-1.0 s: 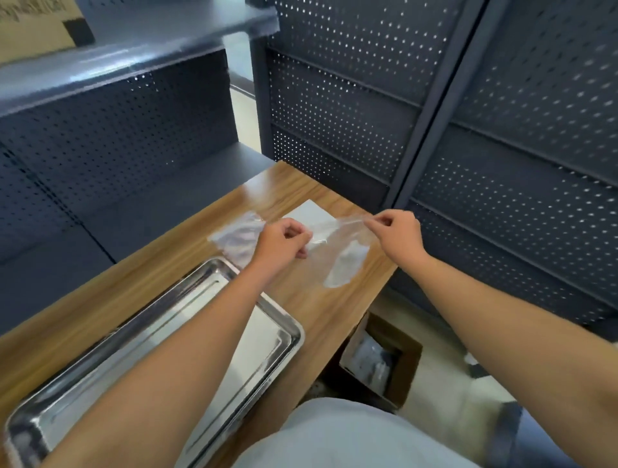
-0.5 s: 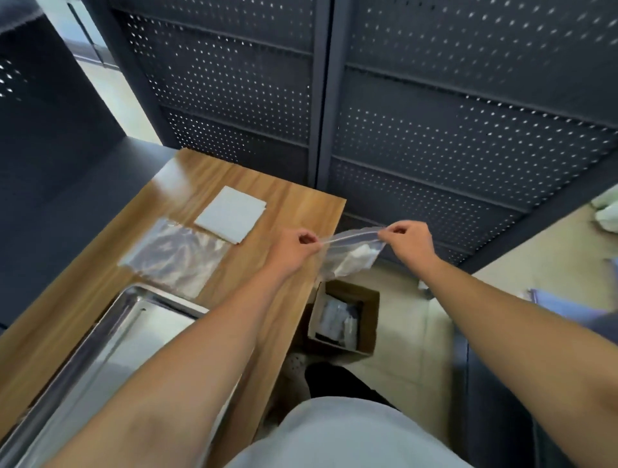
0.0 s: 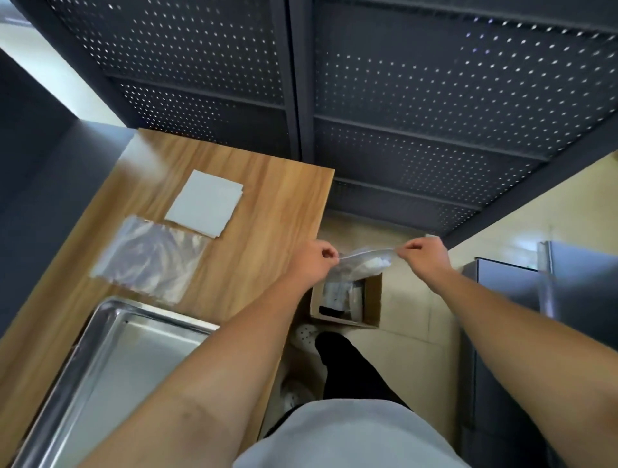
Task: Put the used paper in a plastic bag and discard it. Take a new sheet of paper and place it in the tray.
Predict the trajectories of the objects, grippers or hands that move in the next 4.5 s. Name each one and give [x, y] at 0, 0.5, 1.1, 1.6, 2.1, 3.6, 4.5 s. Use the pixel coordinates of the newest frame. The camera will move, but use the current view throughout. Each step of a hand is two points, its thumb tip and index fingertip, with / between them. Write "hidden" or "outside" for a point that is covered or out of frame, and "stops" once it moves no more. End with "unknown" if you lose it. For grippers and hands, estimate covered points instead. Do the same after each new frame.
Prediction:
clear zip bag with crumpled paper inside: [361, 264] [342, 289] [342, 289] hidden hidden hidden hidden
white paper sheet: [205, 203] [205, 203] [205, 203] [207, 203] [204, 200] outside outside
left hand: [338, 260]/[339, 259] [259, 227]/[262, 228] [180, 205]/[161, 207] [188, 213]/[173, 208] [178, 216]/[176, 212] outside [131, 441]/[132, 446]
right hand: [397, 251]/[395, 253] [350, 222]/[344, 225] [224, 191]/[235, 175] [226, 187]/[228, 183] [226, 186]/[225, 183] [97, 465]/outside [149, 435]/[140, 437]

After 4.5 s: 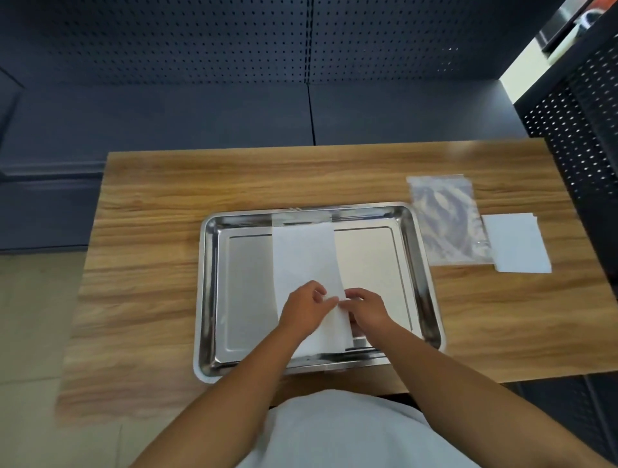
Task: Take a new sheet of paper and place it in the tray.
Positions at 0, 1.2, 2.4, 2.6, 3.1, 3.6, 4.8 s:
white paper sheet: [309, 280] [307, 288] [317, 289] stops
left hand: [338, 295]/[327, 294] [254, 305]/[251, 304] [288, 321]/[286, 325] [253, 323]/[250, 330] [208, 335]/[204, 344] [261, 304]/[253, 282] [268, 291]/[243, 269]
right hand: [341, 305]/[337, 298] [369, 304]/[369, 308] [354, 329]/[356, 333] [386, 311]/[388, 319] [435, 317]/[439, 320] [391, 295]/[397, 277] [379, 295]/[394, 273]

